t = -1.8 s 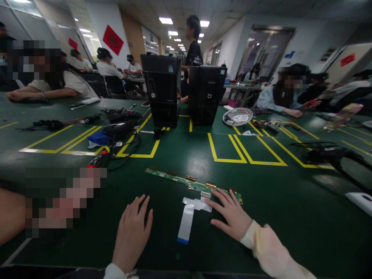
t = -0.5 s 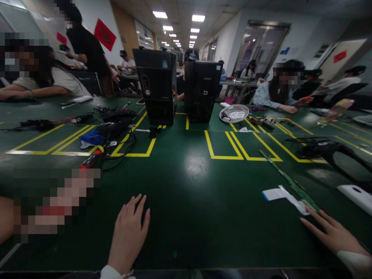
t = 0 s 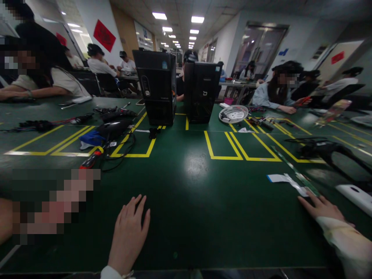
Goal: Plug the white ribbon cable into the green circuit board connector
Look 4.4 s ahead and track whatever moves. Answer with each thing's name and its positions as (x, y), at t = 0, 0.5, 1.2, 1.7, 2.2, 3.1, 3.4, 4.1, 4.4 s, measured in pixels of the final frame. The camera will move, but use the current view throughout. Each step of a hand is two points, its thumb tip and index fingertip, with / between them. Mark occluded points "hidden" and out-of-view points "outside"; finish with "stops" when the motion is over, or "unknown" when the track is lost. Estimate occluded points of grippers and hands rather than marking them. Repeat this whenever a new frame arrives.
white ribbon cable: (286, 185) (288, 174) (287, 176) hidden hidden (242, 197) (210, 206) (169, 225) (168, 224)
left hand: (150, 211)/(145, 196) (149, 211)/(146, 196) (150, 211)/(146, 197) (149, 210)/(146, 196) (158, 225)/(157, 208) (159, 225)/(159, 207) (159, 225)/(158, 208) (153, 222)/(156, 206) (150, 214)/(150, 199)

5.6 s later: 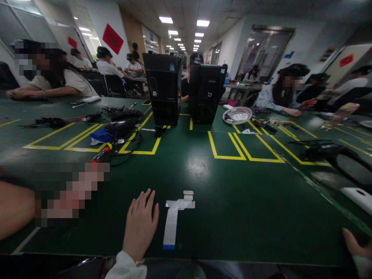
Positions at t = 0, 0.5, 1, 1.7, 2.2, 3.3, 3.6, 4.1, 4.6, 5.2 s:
white ribbon cable: (173, 218) (173, 218) (173, 218) (173, 218) (173, 218) (173, 218) (173, 218) (179, 206) stops
long green circuit board: (309, 181) (287, 180) (274, 180) (192, 174) (181, 175) (179, 178) stops
left hand: (157, 204)/(154, 192) (157, 204)/(155, 191) (158, 203)/(155, 191) (158, 204)/(155, 191) (158, 204)/(155, 191) (158, 204)/(155, 191) (169, 208)/(167, 193) (200, 213)/(198, 196) stops

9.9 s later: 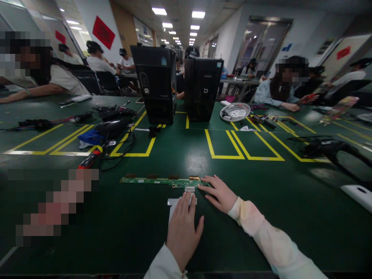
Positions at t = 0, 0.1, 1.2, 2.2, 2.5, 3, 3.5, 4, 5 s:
white ribbon cable: (173, 211) (173, 211) (173, 207) (174, 212) (173, 212) (176, 212) (176, 212) (175, 213) (241, 222)
long green circuit board: (173, 182) (172, 182) (173, 182) (173, 181) (173, 182) (174, 182) (174, 182) (173, 182) (244, 194)
left hand: (199, 215)/(195, 196) (199, 215)/(196, 196) (197, 215)/(196, 195) (203, 210)/(196, 193) (202, 210)/(195, 193) (181, 209)/(176, 191) (141, 210)/(136, 195) (145, 207)/(142, 192) (145, 207)/(142, 192)
right hand: (207, 195)/(199, 187) (207, 196)/(198, 188) (207, 196)/(198, 188) (207, 197)/(198, 188) (207, 197)/(198, 188) (207, 197)/(198, 187) (207, 196)/(198, 187) (194, 207)/(186, 195) (263, 235)/(254, 211)

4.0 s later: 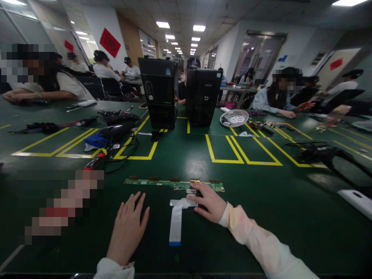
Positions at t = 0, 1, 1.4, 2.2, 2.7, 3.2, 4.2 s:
white ribbon cable: (177, 215) (241, 225) (277, 217) (287, 192) (292, 180) (292, 179) (290, 184)
long green circuit board: (176, 184) (244, 198) (289, 203) (301, 185) (307, 176) (307, 177) (313, 182)
right hand: (196, 209)/(187, 198) (263, 239)/(253, 215) (301, 240)/(293, 218) unknown

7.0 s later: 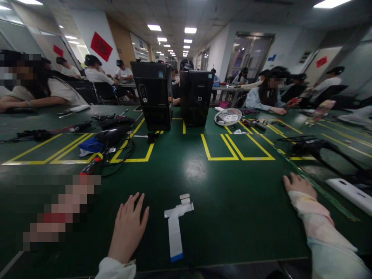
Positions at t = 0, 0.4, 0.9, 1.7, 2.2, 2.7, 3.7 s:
long green circuit board: (304, 175) (303, 174) (303, 176) (284, 187) (287, 190) (252, 175) (177, 178)
right hand: (284, 175)/(292, 174) (298, 179)/(311, 182) (302, 183)/(315, 190) (296, 204)/(302, 199) (309, 206)/(323, 210) (280, 190)/(281, 181) (210, 194)/(207, 180)

